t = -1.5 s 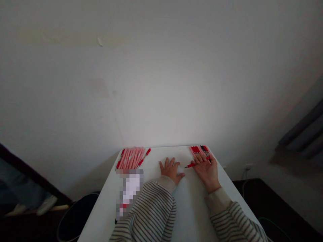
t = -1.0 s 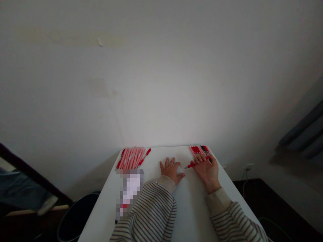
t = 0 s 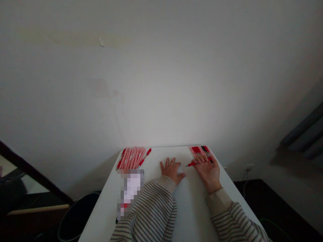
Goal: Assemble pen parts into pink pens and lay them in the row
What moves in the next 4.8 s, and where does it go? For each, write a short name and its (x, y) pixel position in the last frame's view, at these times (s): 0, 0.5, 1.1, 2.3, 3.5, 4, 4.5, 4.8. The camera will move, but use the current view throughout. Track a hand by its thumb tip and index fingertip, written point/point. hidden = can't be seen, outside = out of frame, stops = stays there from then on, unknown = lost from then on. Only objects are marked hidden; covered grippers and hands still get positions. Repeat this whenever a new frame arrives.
pink pen with red grip: (198, 162) (198, 162) (198, 161) (186, 163) (186, 157) (194, 153) stops
left hand: (186, 175)/(180, 164) (186, 175)/(180, 164) (186, 176)/(180, 164) (174, 158)/(174, 155) (175, 159)/(173, 153) (189, 156)/(189, 151) (192, 155)/(192, 152) (192, 156)/(192, 152)
right hand: (211, 155)/(209, 161) (210, 155)/(208, 161) (210, 152)/(206, 158) (186, 164)/(183, 161) (192, 161)/(189, 160) (200, 160)/(197, 156) stops

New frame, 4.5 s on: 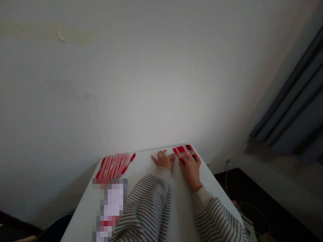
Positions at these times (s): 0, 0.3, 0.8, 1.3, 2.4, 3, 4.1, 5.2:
pink pen with clear barrel: (129, 163) (129, 163) (129, 163) (129, 163) (129, 168) (137, 168) (167, 164) (167, 163)
red pen grip section: (125, 170) (125, 170) (125, 170) (125, 170) (125, 173) (131, 172) (160, 165) (161, 164)
left hand: (174, 158)/(175, 154) (174, 158)/(175, 154) (173, 158)/(174, 154) (161, 165)/(160, 159) (114, 179)/(116, 175) (118, 177)/(121, 175) (153, 169)/(154, 166) (153, 168)/(155, 168)
right hand: (182, 160)/(180, 157) (181, 161)/(180, 158) (182, 161)/(181, 158) (175, 164)/(171, 160) (126, 170)/(120, 168) (132, 170)/(130, 170) (167, 164)/(165, 164) (167, 163)/(164, 163)

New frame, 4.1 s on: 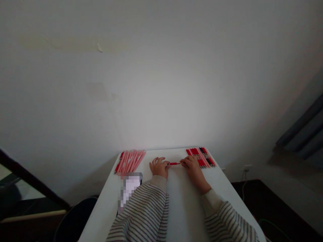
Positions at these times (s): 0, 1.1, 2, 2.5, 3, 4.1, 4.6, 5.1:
pink pen with clear barrel: (180, 163) (180, 162) (181, 162) (180, 162) (180, 162) (181, 162) (188, 160) (189, 160)
right hand: (182, 162)/(180, 162) (182, 162)/(179, 161) (183, 161)/(180, 160) (183, 162)/(180, 161) (183, 161)/(180, 160) (184, 161)/(181, 160) (187, 159)/(184, 159) (188, 158)/(186, 158)

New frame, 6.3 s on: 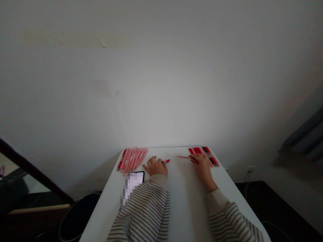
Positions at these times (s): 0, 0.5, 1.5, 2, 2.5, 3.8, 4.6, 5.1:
thin red ink refill: (183, 157) (183, 157) (178, 161) (178, 162) (178, 161) (180, 161) (168, 157) (166, 159)
left hand: (163, 163)/(162, 163) (163, 163)/(162, 163) (163, 163)/(162, 162) (162, 163)/(161, 162) (162, 160)/(160, 160) (172, 164)/(173, 162) (161, 160)/(162, 158) (164, 164)/(164, 162)
right hand: (192, 157)/(189, 157) (191, 158)/(188, 157) (185, 163)/(183, 161) (186, 163)/(184, 161) (186, 163)/(184, 161) (187, 161)/(184, 159) (194, 157)/(191, 156) (194, 157)/(191, 156)

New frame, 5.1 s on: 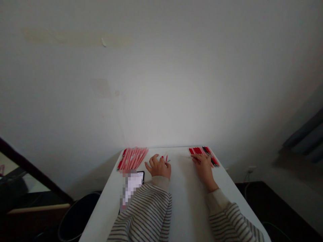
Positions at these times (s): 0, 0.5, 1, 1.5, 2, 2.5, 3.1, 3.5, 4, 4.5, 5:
pink pen with clear barrel: (193, 157) (193, 158) (193, 158) (192, 158) (184, 162) stops
left hand: (165, 164)/(165, 162) (165, 167)/(165, 164) (165, 167)/(164, 165) (166, 166)/(165, 164) (175, 166)/(174, 161) (172, 163)/(173, 164) (169, 163)/(171, 164) (173, 163)/(173, 162) stops
right hand: (194, 158)/(191, 156) (194, 158)/(191, 157) (194, 158)/(191, 157) (193, 158)/(190, 157) (186, 162)/(183, 161) (184, 163)/(182, 162) (182, 164)/(180, 161) (184, 163)/(182, 161) (183, 163)/(181, 162) (183, 163)/(182, 161) (185, 161)/(184, 160)

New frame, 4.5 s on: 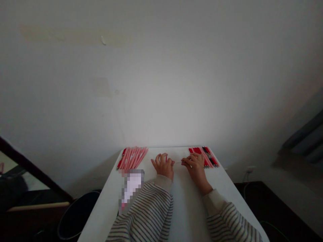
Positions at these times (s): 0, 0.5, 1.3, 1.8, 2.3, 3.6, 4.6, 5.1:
thin red ink refill: (166, 158) (166, 158) (166, 158) (166, 158) (166, 158) hidden (176, 166) (178, 165)
left hand: (171, 162)/(172, 163) (173, 162)/(173, 163) (173, 161)/(172, 164) (175, 165)/(174, 163) (172, 161)/(171, 162) (173, 163)/(169, 160) (177, 167)/(178, 165) (178, 167)/(177, 165)

